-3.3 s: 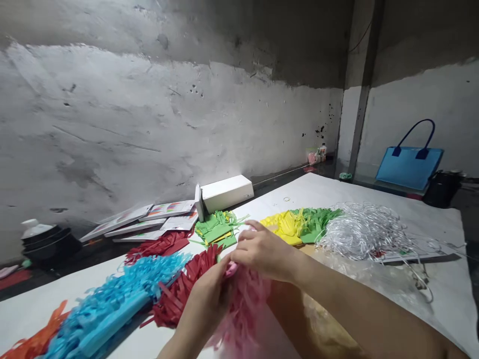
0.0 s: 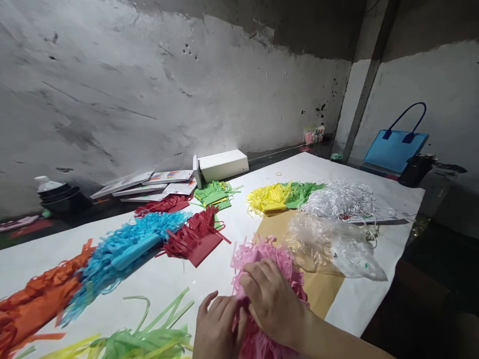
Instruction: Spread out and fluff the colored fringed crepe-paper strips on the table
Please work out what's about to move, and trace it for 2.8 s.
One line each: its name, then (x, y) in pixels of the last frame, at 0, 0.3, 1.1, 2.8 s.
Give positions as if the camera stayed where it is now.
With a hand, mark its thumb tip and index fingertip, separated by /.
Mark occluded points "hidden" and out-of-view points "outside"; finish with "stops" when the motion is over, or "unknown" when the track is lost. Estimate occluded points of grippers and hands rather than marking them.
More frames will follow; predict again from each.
pink fringed crepe-paper bundle: (268, 294) (265, 296) (266, 298) (219, 184)
left hand: (239, 305)/(244, 307) (234, 298)/(235, 286) (238, 295)/(242, 302) (200, 182)/(196, 181)
right hand: (250, 290)/(239, 286) (262, 276)/(251, 277) (279, 267)/(259, 253) (345, 273)/(325, 257)

